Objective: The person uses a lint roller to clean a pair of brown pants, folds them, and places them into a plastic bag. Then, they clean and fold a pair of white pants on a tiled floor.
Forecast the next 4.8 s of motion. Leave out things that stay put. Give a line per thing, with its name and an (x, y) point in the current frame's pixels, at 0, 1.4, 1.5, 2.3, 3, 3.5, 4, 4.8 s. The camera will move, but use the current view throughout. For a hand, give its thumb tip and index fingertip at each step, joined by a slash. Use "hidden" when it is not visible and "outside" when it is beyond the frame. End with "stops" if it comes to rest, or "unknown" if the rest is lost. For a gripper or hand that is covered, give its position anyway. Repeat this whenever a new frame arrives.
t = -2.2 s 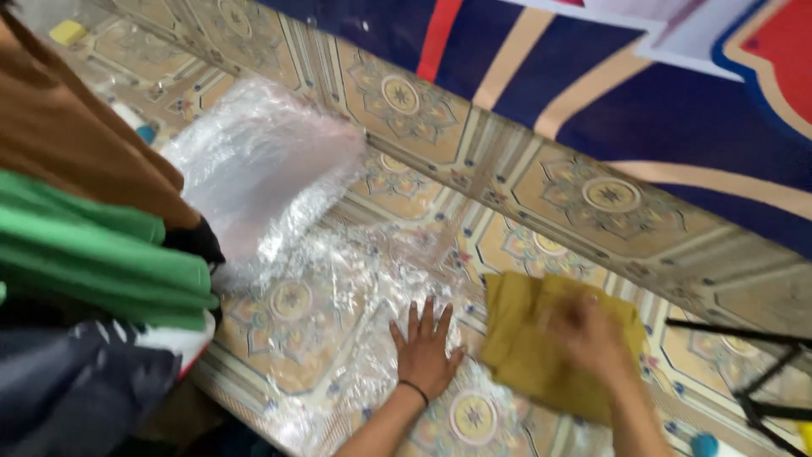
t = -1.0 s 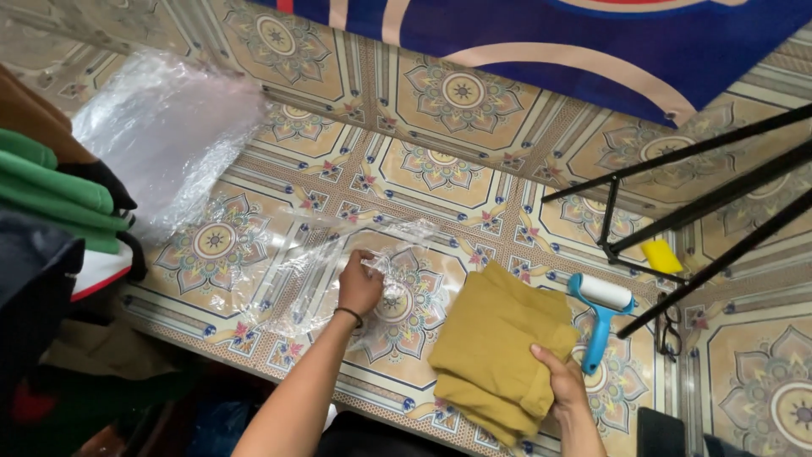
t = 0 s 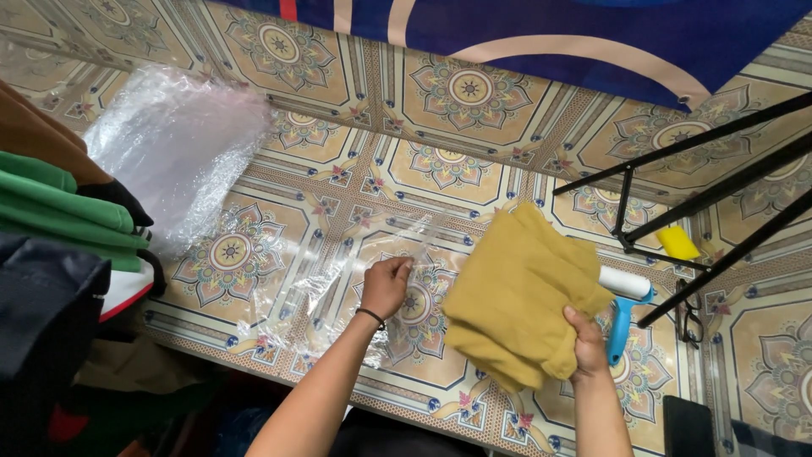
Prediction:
folded mustard-brown pants: (524, 298) (508, 348) (510, 348) (465, 311) (462, 280) (450, 240) (415, 248) (417, 271)
clear plastic bag: (349, 289) (360, 303) (361, 289) (432, 283) (460, 289) (451, 270) (436, 261) (430, 263)
left hand: (410, 262)/(414, 262) (427, 274)/(432, 265) (430, 274)/(435, 265) (516, 331)/(509, 305) (427, 293)/(413, 280) (438, 316)/(442, 317) (432, 332)/(440, 348) (411, 249)/(398, 237)
right hand: (565, 311)/(555, 292) (521, 318)/(507, 296) (519, 332)/(502, 306) (500, 285)/(489, 284) (501, 266)/(492, 265) (478, 253)/(468, 258) (469, 253)/(457, 250) (583, 279)/(598, 277)

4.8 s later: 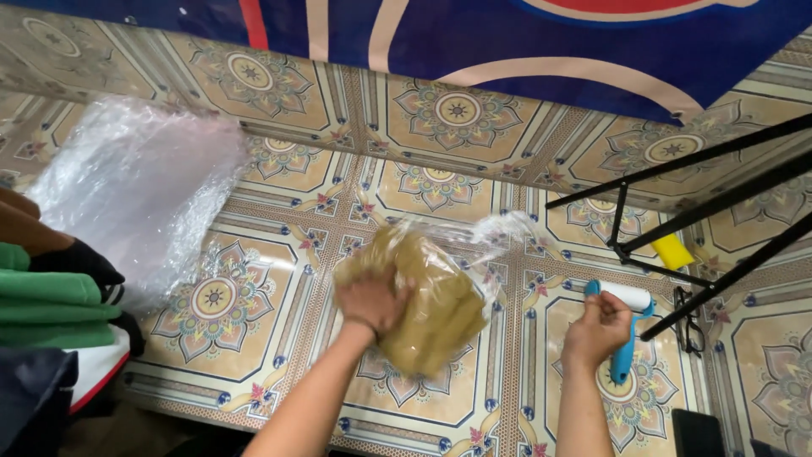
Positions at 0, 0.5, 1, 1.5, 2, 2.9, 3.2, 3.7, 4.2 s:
folded mustard-brown pants: (416, 298) (429, 330) (429, 330) (429, 330) (430, 328) (455, 197) (436, 250) (438, 292) (438, 289)
clear plastic bag: (429, 289) (430, 310) (430, 310) (430, 310) (430, 315) (459, 187) (434, 257) (438, 298) (438, 295)
left hand: (412, 287)/(396, 271) (442, 296)/(432, 265) (436, 269)/(418, 254) (434, 265)/(411, 252) (374, 252)/(360, 250) (349, 188)/(362, 201) (348, 279)/(358, 286) (370, 324)/(368, 321) (355, 285)/(362, 299)
right hand: (587, 298)/(602, 295) (454, 288)/(470, 258) (434, 264)/(446, 251) (452, 255)/(453, 251) (509, 246)/(513, 249) (570, 218)/(571, 216) (526, 297)/(526, 295) (524, 350)/(521, 336) (539, 317)/(533, 317)

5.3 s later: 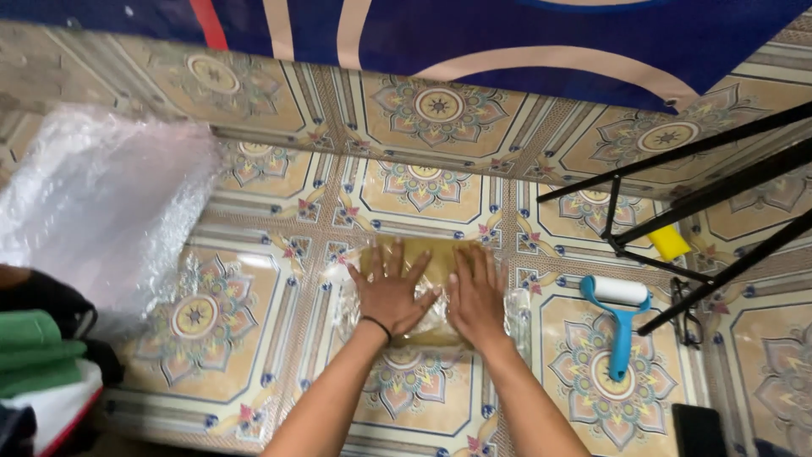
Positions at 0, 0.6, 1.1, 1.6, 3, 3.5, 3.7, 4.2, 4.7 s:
folded mustard-brown pants: (425, 289) (425, 289) (425, 289) (425, 289) (426, 289) (429, 260) (437, 251) (423, 293) (423, 294)
clear plastic bag: (428, 294) (428, 294) (428, 294) (428, 294) (426, 293) (429, 261) (439, 252) (426, 293) (423, 293)
left hand: (437, 291)/(428, 256) (435, 287)/(425, 257) (433, 287)/(426, 255) (434, 287)/(423, 254) (401, 295)/(353, 250) (406, 275)/(388, 242) (382, 263)/(378, 238) (346, 284)/(359, 268) (421, 273)/(403, 244)
right hand: (452, 275)/(453, 251) (441, 275)/(440, 252) (439, 273)/(440, 250) (438, 273)/(439, 250) (461, 308)/(511, 265) (461, 288)/(477, 267) (478, 273)/(492, 259) (501, 295)/(486, 289) (427, 273)/(453, 240)

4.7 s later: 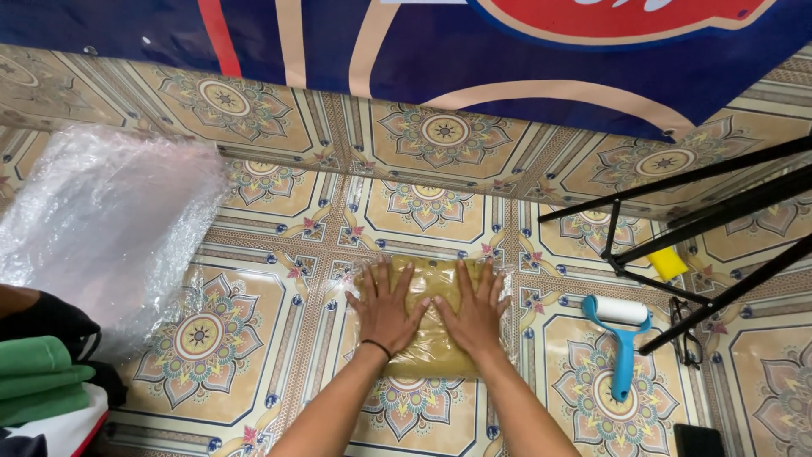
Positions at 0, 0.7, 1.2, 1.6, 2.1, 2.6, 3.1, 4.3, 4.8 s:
folded mustard-brown pants: (429, 319) (429, 319) (429, 319) (429, 319) (431, 316) (424, 319) outside outside hidden
clear plastic bag: (429, 319) (429, 319) (429, 319) (429, 319) (431, 314) (424, 317) outside outside hidden
left hand: (430, 296)/(411, 266) (430, 292)/(413, 261) (432, 292)/(411, 260) (416, 290)/(396, 261) (389, 291)/(358, 283) (365, 296)/(346, 293) outside outside outside
right hand: (435, 296)/(460, 262) (435, 285)/(457, 259) (437, 285)/(460, 258) (449, 285)/(464, 258) (476, 294)/(511, 289) (470, 291)/(495, 278) (357, 407)/(352, 387) outside outside

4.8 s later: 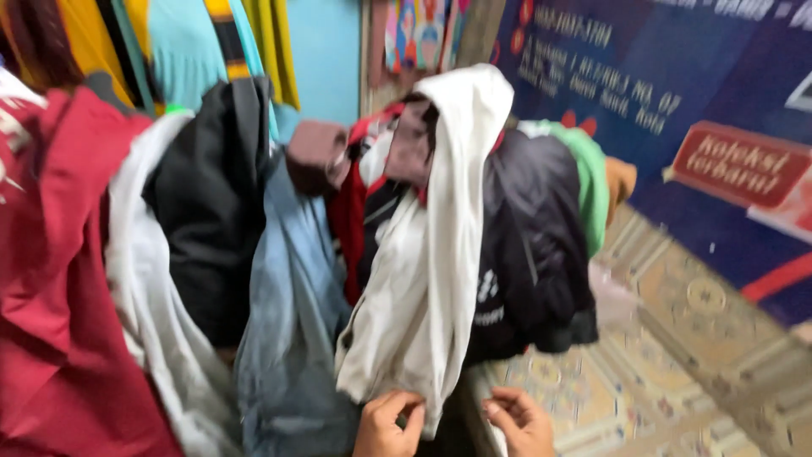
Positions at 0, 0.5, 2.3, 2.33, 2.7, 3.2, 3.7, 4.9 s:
white pants: (425, 260) (436, 239) (718, 417) (723, 420) outside outside outside outside
left hand: (415, 408)/(417, 409) (426, 159)/(404, 163) (492, 171)/(483, 135) (510, 182)/(508, 142) outside outside outside outside
right hand: (488, 408)/(491, 396) (474, 166)/(486, 162) unknown

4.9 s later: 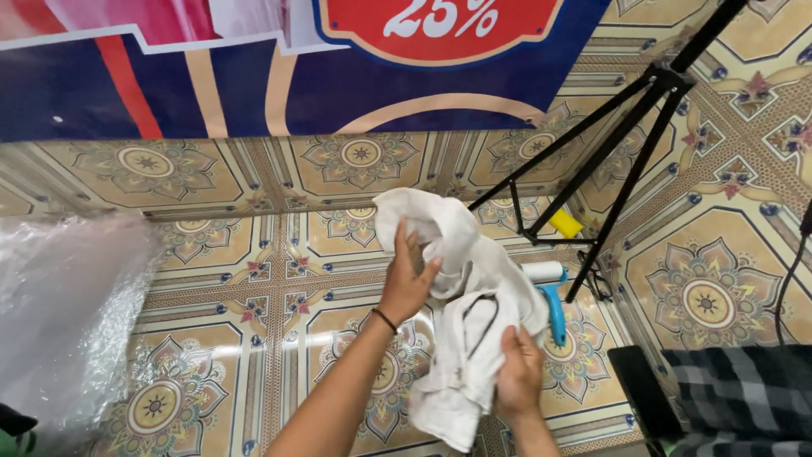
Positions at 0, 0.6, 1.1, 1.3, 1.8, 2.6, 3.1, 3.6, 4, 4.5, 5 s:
white pants: (467, 305) (409, 298) (408, 280) (406, 282) (352, 331) (325, 321) (312, 322) (314, 318) (301, 327) (326, 334) (335, 331)
blue lint roller: (549, 289) (549, 289) (549, 289) (549, 289) (549, 289) (549, 289) (549, 289) (549, 289) (549, 280) (565, 272) (565, 272)
left hand: (442, 264)/(404, 227) (356, 326)/(371, 327) (334, 334)/(317, 317) (320, 334)/(310, 324) (219, 300)/(211, 286) (332, 390)/(321, 353) (325, 373)/(319, 346) (365, 371)/(359, 359) (438, 333)/(437, 307) (442, 366)/(441, 360) (364, 325)/(340, 295)
right hand: (505, 326)/(488, 317) (404, 331)/(418, 296) (377, 328)/(375, 296) (400, 270)/(394, 259) outside (423, 293)/(425, 290) (430, 331)/(423, 317) (478, 329)/(474, 309) (542, 322)/(560, 302) (483, 282)/(491, 281) (493, 285)/(487, 296)

